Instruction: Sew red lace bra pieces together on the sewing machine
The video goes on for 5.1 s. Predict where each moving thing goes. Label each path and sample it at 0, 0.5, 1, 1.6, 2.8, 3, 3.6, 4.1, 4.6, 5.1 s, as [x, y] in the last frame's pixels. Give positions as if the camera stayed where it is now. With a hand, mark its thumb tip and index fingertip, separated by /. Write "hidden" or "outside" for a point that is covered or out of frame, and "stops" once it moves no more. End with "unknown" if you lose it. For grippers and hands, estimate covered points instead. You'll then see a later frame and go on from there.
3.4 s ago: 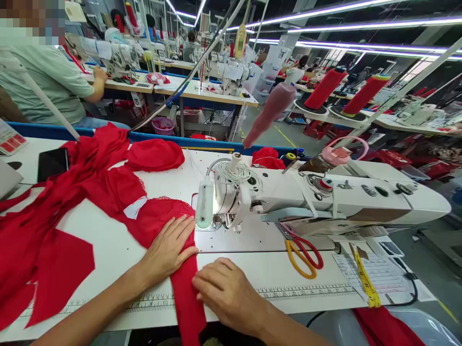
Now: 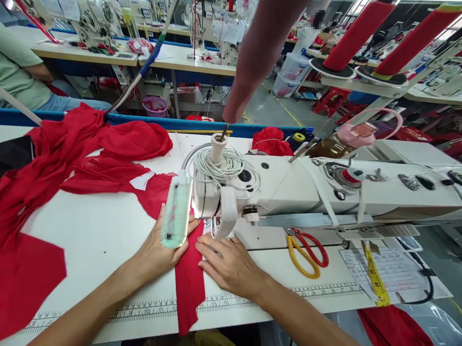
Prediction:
red lace bra: [148, 190] [150, 188] [145, 186] [131, 219] [186, 305] [186, 300] [183, 304] [181, 324] hidden outside
left hand: [185, 236]/[199, 221] [181, 232]/[196, 221] [184, 226]/[194, 225] [108, 240]/[106, 245] [142, 269]/[140, 265] [141, 266]/[137, 265] [128, 277]/[126, 270] [113, 288]/[94, 302] unknown
right hand: [201, 262]/[196, 246] [201, 264]/[197, 245] [199, 264]/[196, 246] [199, 273]/[188, 271] [241, 296]/[245, 283] [244, 298]/[242, 279] [241, 293]/[242, 279] [243, 299]/[245, 291] unknown

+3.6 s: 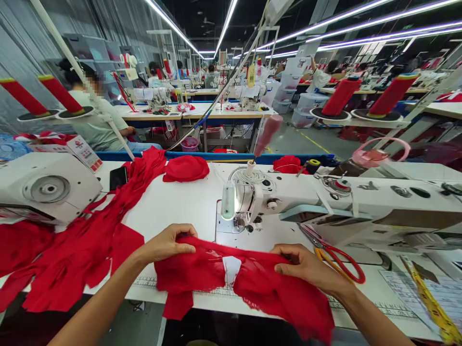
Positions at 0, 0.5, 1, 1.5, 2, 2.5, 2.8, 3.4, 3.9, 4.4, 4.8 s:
red lace bra: [231, 272] [232, 279] [224, 253] outside [251, 320] [215, 262] [229, 267] [232, 258] stops
left hand: [196, 247]/[193, 245] [191, 248]/[179, 256] [199, 336]/outside [218, 333]/[227, 325] [205, 312]/[218, 301] [238, 324]/[245, 315] [213, 271]/[221, 257] [220, 271]/[223, 249] [223, 262]/[228, 243] [222, 274]/[229, 240] [220, 280]/[229, 241]
right hand: [275, 270]/[275, 267] [276, 267]/[278, 272] outside/[188, 298] [285, 345]/[288, 323] [349, 292]/[332, 295] [217, 282]/[195, 275] [253, 272]/[241, 259] [307, 296]/[279, 277] [242, 278]/[232, 246] [249, 285]/[233, 242] [251, 286]/[234, 242]

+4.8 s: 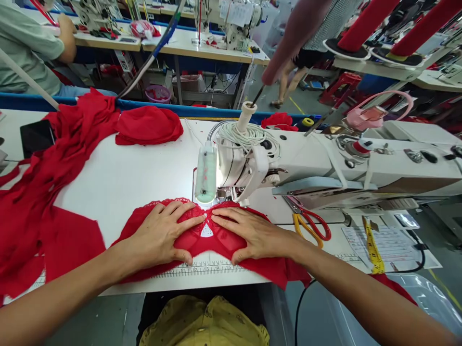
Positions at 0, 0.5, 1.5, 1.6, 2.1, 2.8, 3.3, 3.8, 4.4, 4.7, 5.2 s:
left hand: [194, 261]/[205, 216] [197, 259]/[204, 215] [194, 261]/[203, 216] [193, 262]/[204, 217] [194, 265]/[204, 218] [195, 266]/[204, 218] [194, 264]/[205, 217] [194, 261]/[204, 217] [193, 258]/[204, 216] [205, 258]/[209, 229] [218, 268]/[221, 246]
right hand: [228, 264]/[211, 218] [229, 263]/[211, 218] [229, 265]/[210, 219] [229, 265]/[210, 219] [228, 267]/[210, 219] [228, 268]/[209, 220] [229, 267]/[209, 219] [230, 266]/[210, 219] [230, 264]/[210, 218] [230, 248]/[215, 228] [226, 236]/[222, 237]

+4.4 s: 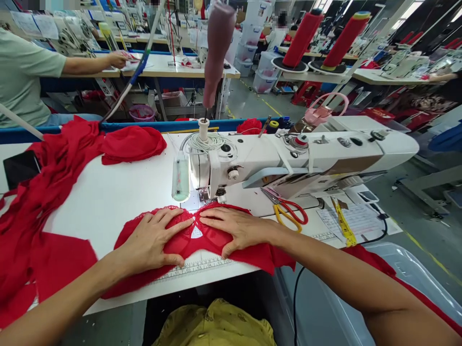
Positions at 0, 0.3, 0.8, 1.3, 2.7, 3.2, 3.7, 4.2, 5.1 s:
red lace bra: [196, 235] [198, 233] [197, 231] [196, 232] [194, 235] [184, 235] [175, 239] [177, 239] [179, 239]
pink-handled awl: [216, 58] [216, 58] [216, 58] [216, 58] [216, 58] [216, 58] [218, 244] [212, 237] [214, 230]
left hand: [185, 260]/[193, 220] [196, 257]/[197, 230] [209, 264]/[210, 244] [209, 264]/[210, 244] [200, 241]/[196, 247] [195, 240]/[191, 237] [190, 242]/[186, 241] stops
right hand: [219, 259]/[198, 220] [217, 244]/[202, 228] [213, 234]/[210, 236] [210, 229]/[210, 234] [216, 246]/[212, 245] [226, 158]/[206, 156] [215, 236]/[221, 232] [211, 236]/[220, 242] [203, 235]/[200, 235]

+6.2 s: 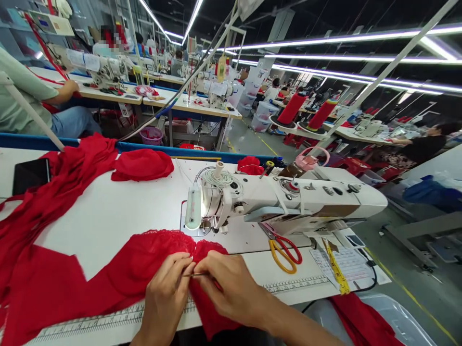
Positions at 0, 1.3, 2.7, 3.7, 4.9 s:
red lace bra: [188, 252] [194, 255] [185, 266] [193, 272] [195, 262]
pink-handled awl: [206, 275] [253, 125] stops
scissors with red and yellow handles: [279, 247] [277, 244] [265, 251] [267, 241] [267, 241]
left hand: [187, 265]/[194, 262] [196, 267]/[198, 264] [163, 250]/[167, 249] [192, 275]/[195, 250] [191, 275]/[192, 242]
right hand: [202, 272]/[199, 271] [291, 256]/[284, 246] [265, 252]/[268, 248] [201, 278]/[197, 255] [200, 267]/[197, 245]

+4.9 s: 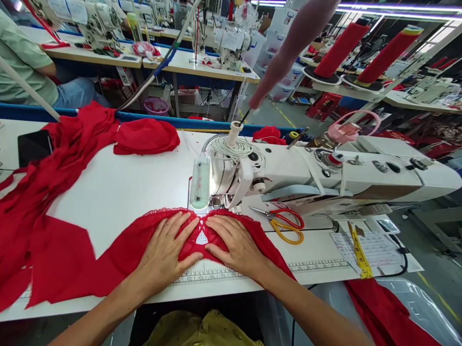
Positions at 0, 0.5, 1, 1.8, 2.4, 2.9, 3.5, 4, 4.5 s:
left hand: [198, 251]/[198, 219] [197, 250]/[206, 229] [197, 250]/[200, 221] [198, 250]/[198, 218] [197, 250]/[199, 220] [196, 248]/[203, 225] stops
right hand: [208, 245]/[204, 223] [208, 243]/[205, 223] [208, 244]/[205, 220] [208, 244]/[206, 218] [210, 242]/[204, 220] [209, 242]/[204, 219] [215, 241]/[209, 220] [217, 240]/[209, 219] [207, 237]/[201, 222]

